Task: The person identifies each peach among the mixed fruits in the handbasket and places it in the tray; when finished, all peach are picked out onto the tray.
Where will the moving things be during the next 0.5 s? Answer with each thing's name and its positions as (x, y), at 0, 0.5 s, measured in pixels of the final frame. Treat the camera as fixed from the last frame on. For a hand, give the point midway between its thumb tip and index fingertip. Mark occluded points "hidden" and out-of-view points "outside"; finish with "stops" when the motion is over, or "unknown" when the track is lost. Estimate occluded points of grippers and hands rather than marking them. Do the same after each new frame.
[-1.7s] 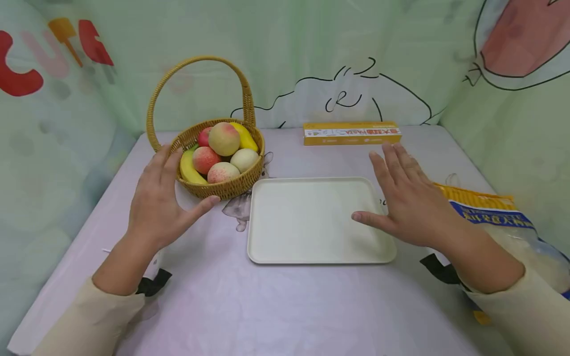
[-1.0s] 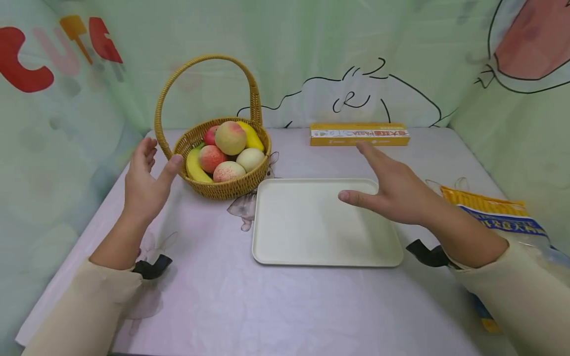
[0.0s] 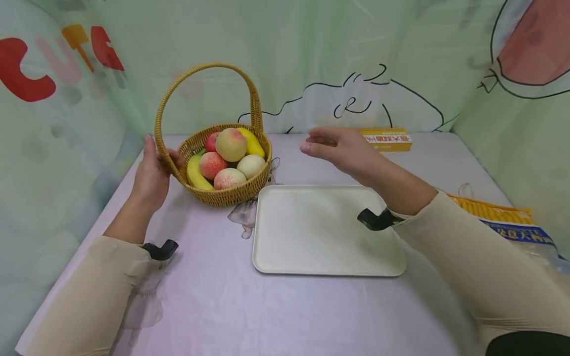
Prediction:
right hand: (318, 141) (287, 131)

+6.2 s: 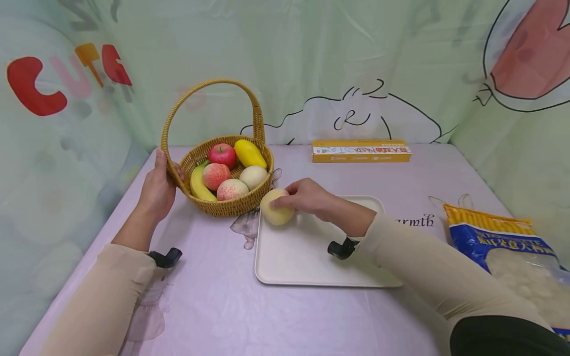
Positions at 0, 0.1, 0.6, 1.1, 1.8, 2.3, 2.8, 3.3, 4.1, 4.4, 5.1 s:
right hand: (290, 203) (290, 203) (293, 194) (292, 179) (275, 165) (258, 160) (246, 155) (238, 157) (230, 162) (226, 162) (225, 167)

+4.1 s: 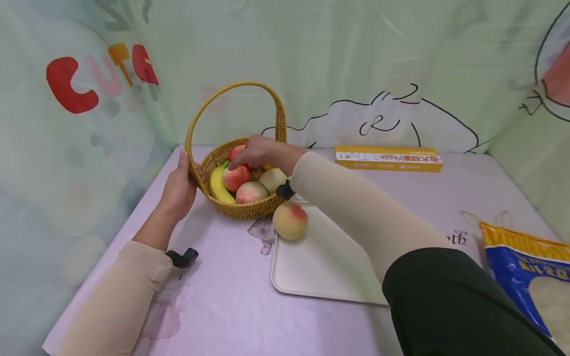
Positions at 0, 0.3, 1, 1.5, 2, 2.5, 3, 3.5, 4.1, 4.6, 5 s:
pink speckled peach: (236, 178) (236, 178) (237, 177) (236, 179) (236, 178) (232, 170) (231, 164) (237, 159) (262, 164) (292, 176) (308, 185)
right hand: (251, 165) (247, 164) (246, 169) (244, 172) (245, 173) (245, 164) (250, 161) (251, 156) (280, 160) (308, 172) (326, 181)

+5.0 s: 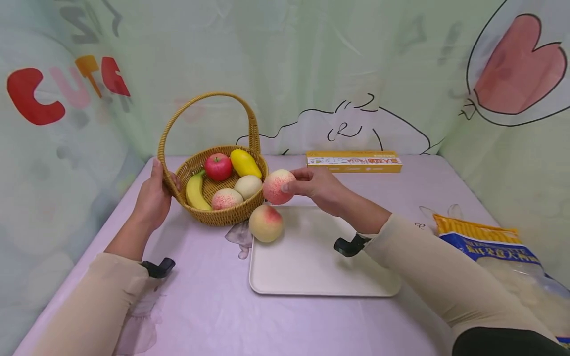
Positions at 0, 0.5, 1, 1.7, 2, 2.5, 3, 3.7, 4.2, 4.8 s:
pink speckled peach: (280, 187) (288, 191) (294, 204) (296, 213) (296, 214) (301, 217) (308, 231) stops
right hand: (297, 182) (306, 188) (311, 199) (312, 207) (313, 207) (315, 208) (315, 206) (311, 187) (298, 177) (277, 179)

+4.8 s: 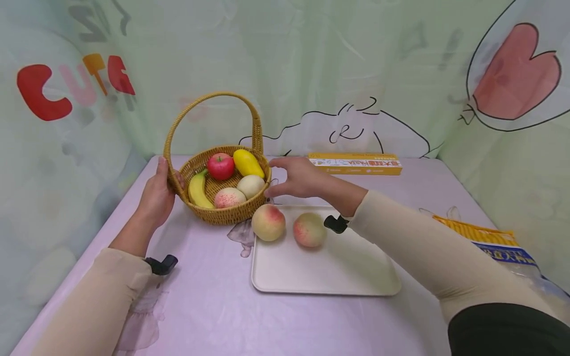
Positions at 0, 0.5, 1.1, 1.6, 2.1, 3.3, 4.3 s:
pale cream round fruit: (251, 187) (251, 187) (251, 187) (250, 187) (250, 187) (250, 177) (265, 167)
right hand: (280, 178) (269, 180) (263, 182) (264, 184) (263, 188) (265, 179) (276, 169)

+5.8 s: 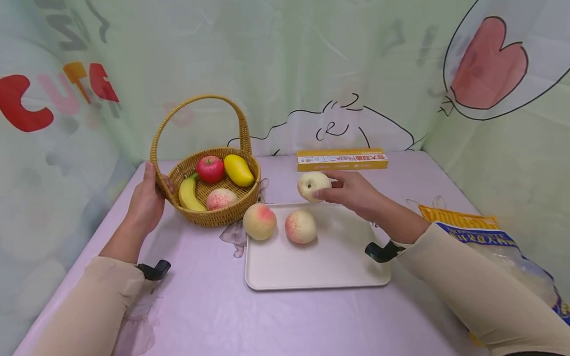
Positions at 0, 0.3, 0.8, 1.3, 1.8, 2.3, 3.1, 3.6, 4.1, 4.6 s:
pale cream round fruit: (314, 187) (323, 199) (327, 209) (328, 214) (328, 217) (328, 217) (328, 217) hidden hidden hidden
right hand: (326, 186) (336, 196) (340, 206) (341, 204) (338, 193) (324, 183) (283, 176) (253, 176) (238, 179) (230, 183)

